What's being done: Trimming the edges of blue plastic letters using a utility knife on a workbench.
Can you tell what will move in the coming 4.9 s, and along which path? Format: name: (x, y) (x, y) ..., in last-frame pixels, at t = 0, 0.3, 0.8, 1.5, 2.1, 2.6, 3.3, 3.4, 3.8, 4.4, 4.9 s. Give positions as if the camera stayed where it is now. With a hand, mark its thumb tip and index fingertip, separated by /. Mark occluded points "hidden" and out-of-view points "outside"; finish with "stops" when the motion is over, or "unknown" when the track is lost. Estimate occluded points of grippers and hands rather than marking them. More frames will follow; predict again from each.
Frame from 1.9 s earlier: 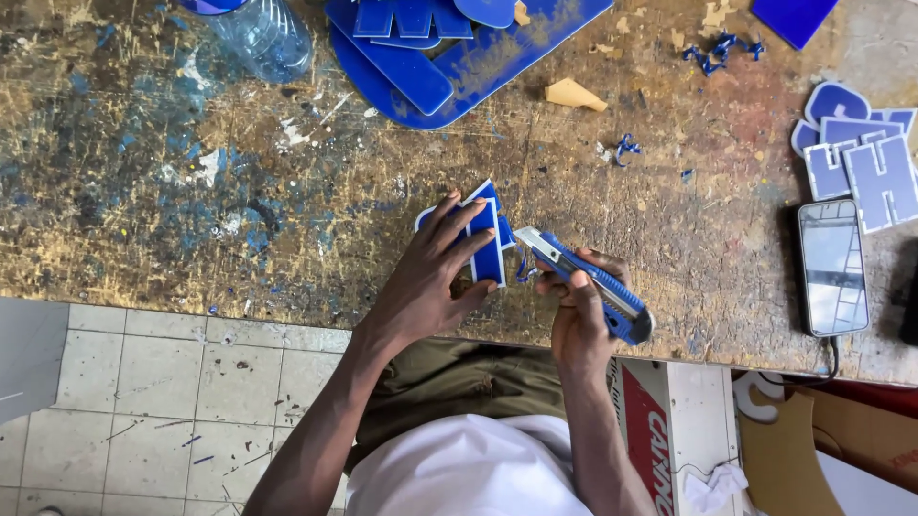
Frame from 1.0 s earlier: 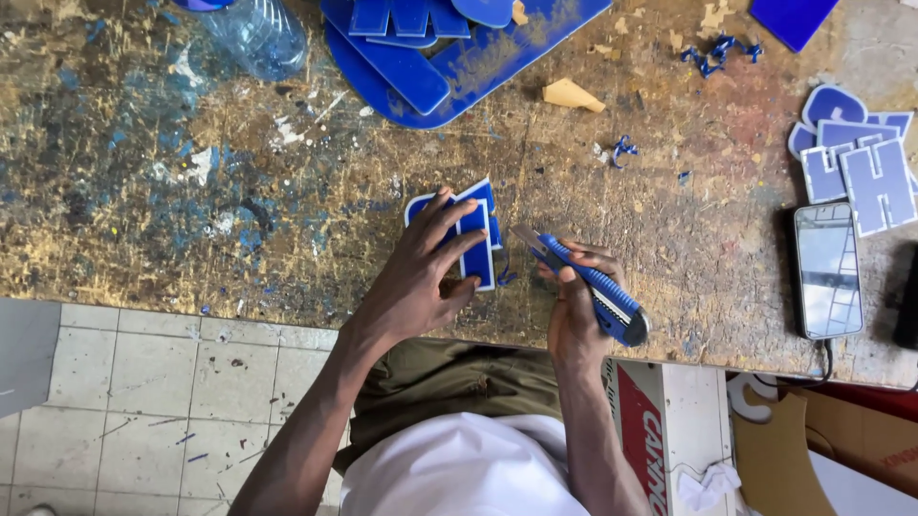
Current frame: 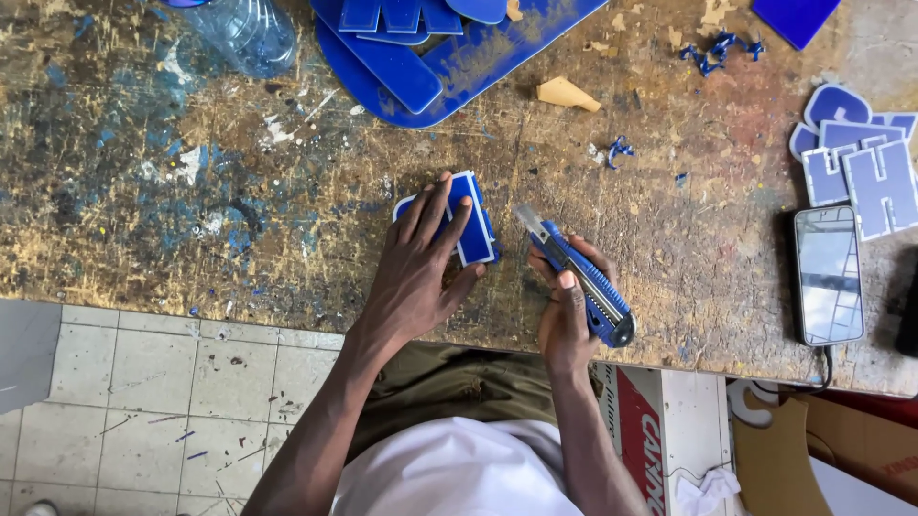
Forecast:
blue utility knife: (577, 277) (575, 278) (575, 278) (575, 282) (571, 283) (572, 281) (571, 280) (571, 280) (541, 249) (516, 240) (528, 261)
right hand: (570, 278)/(580, 251) (566, 278)/(579, 256) (565, 279)/(578, 253) (560, 281)/(575, 253) (562, 282)/(578, 256) (561, 282)/(573, 253) (559, 281)/(572, 252) (558, 281)/(571, 252) (514, 240)/(533, 210) (491, 231)/(498, 204) (506, 250)/(504, 230)

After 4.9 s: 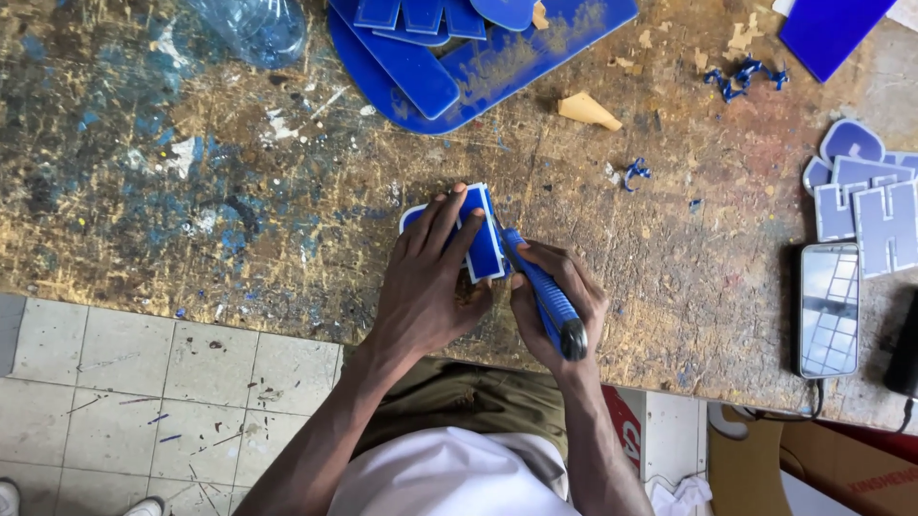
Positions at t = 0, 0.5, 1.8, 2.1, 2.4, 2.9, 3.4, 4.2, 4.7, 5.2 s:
blue utility knife: (542, 287) (547, 295) (530, 301) (528, 301) (542, 303) (538, 302) (540, 322) (636, 287) stops
blue letter I with white border: (480, 232) (482, 234) (480, 233) (480, 233) (480, 235) (480, 233) (480, 233) (465, 240) (466, 246) (443, 239)
curled blue plastic shaving: hidden hidden hidden hidden (505, 266) (505, 266) (505, 266) (505, 266) (496, 234) (516, 245)
left hand: (483, 287)/(481, 214) (484, 287)/(481, 218) (482, 287)/(481, 213) (481, 287)/(480, 213) (480, 287)/(479, 214) (483, 285)/(481, 214) (482, 286)/(480, 214) (460, 303)/(481, 228) (474, 282)/(484, 245) (447, 285)/(463, 233)
right hand: (519, 273)/(519, 252) (524, 277)/(526, 256) (514, 290)/(515, 269) (513, 292)/(515, 272) (528, 296)/(536, 273) (518, 288)/(525, 267) (521, 309)/(523, 289) (560, 299)/(560, 280) (510, 241)/(499, 242) (526, 249)/(516, 237)

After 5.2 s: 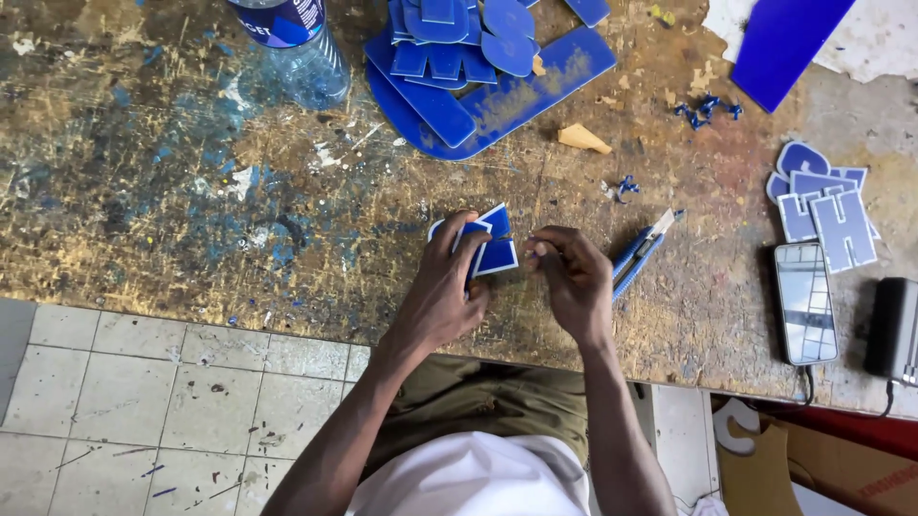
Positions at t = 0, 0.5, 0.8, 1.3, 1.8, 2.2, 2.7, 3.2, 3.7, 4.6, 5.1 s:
blue utility knife: (638, 254) (638, 254) (638, 254) (638, 254) (638, 254) (673, 255) (620, 291) (591, 319) (575, 292) (578, 285) (571, 282)
blue letter I with white border: (468, 248) (468, 240) (452, 255) (479, 254) (604, 218) (594, 224) stops
curled blue plastic shaving: (532, 249) (591, 209) (626, 186) (629, 182) (620, 162) stops
left hand: (474, 286)/(488, 238) (455, 285)/(490, 249) (452, 283)/(493, 253) (481, 268)/(502, 232) (598, 235)/(628, 191) (531, 273)/(511, 236) (516, 285)/(491, 234) (488, 299)/(503, 273) (488, 291)/(504, 272) (490, 291)/(515, 268) (488, 289)/(512, 265)
right hand: (543, 249)/(534, 238) (596, 204)/(586, 184) (633, 195)/(632, 180) (643, 185)/(640, 174) (682, 196)/(675, 181) (633, 255)/(677, 220) (602, 272)/(619, 228) (548, 301)/(548, 257) (546, 292)/(534, 267) stops

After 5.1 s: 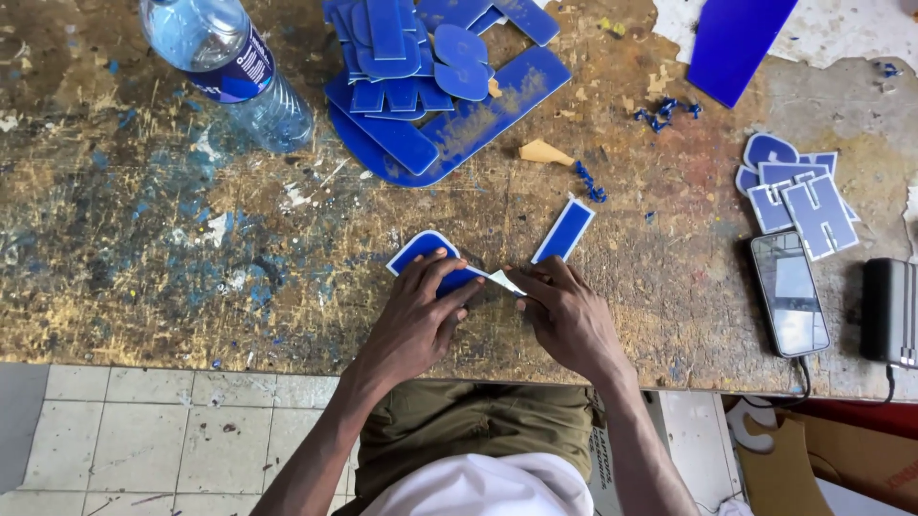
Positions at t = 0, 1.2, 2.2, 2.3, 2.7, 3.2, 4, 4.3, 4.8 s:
blue utility knife: (526, 297) (527, 295) (519, 302) (519, 303) (548, 299) (523, 310) (515, 312) stops
left hand: (461, 309)/(483, 283) (462, 310)/(484, 284) (462, 308)/(480, 284) (461, 307)/(478, 282) (470, 291)/(483, 275) (464, 288)/(471, 294) (460, 286)/(465, 295) (457, 287)/(462, 294) (465, 295)/(463, 293)
right hand: (519, 304)/(502, 280) (522, 301)/(500, 277) (511, 308)/(494, 281) (507, 308)/(488, 281) (528, 305)/(520, 272) (510, 312)/(496, 287) (506, 316)/(492, 293) stops

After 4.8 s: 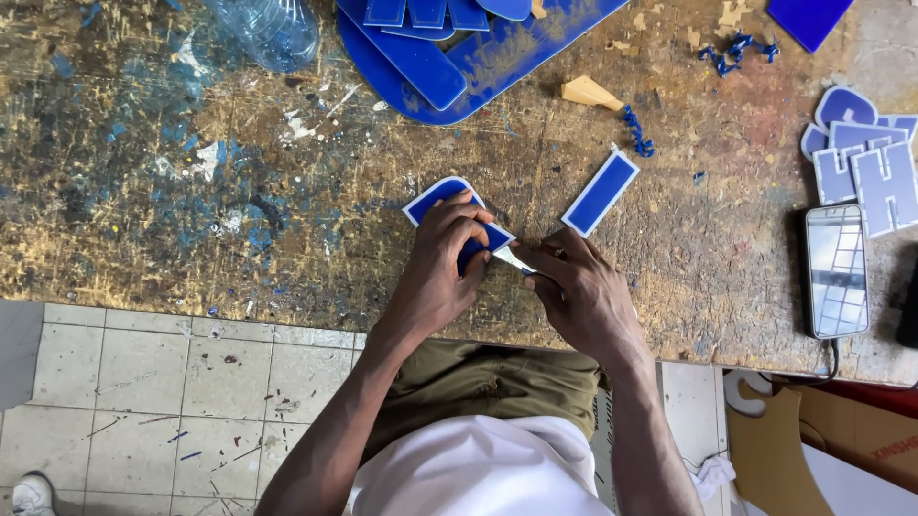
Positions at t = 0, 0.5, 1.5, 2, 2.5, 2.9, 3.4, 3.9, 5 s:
blue utility knife: (538, 277) (541, 275) (537, 274) (537, 278) (539, 279) (536, 280) (527, 288) (526, 289) (517, 288)

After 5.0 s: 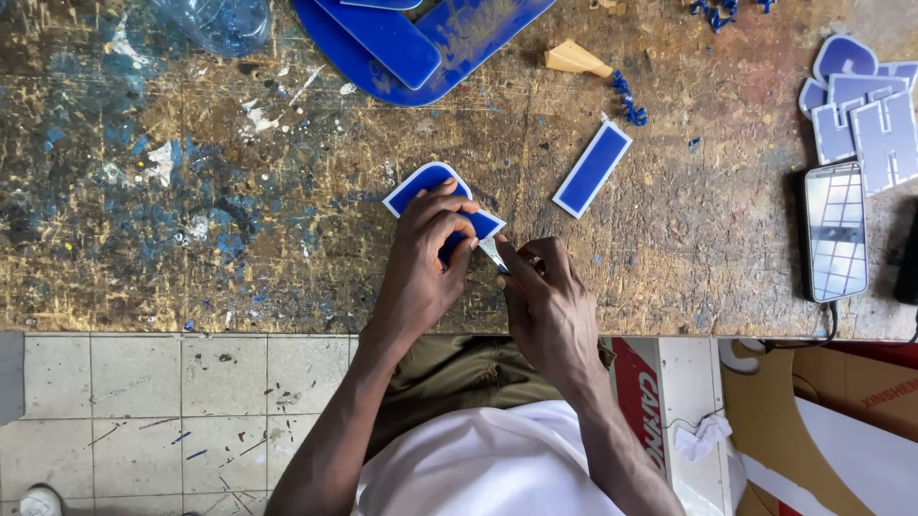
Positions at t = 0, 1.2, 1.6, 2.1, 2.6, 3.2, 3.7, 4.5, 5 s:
blue utility knife: (509, 277) (536, 272) (514, 269) (503, 265) (494, 267) (495, 272) stops
left hand: (476, 239)/(473, 243) (462, 237)/(467, 244) (457, 237)/(465, 245) (450, 248)/(450, 251) (450, 254)/(441, 252) (445, 258)/(442, 262) (449, 254)/(442, 253) (450, 254)/(443, 249) (450, 251)/(446, 243)
right hand: (508, 279)/(496, 244) (520, 273)/(512, 234) (505, 269)/(488, 243) (499, 265)/(475, 240) (492, 270)/(475, 247) (495, 274)/(476, 250) (496, 276)/(479, 251) (489, 277)/(471, 251) (490, 278)/(467, 250)

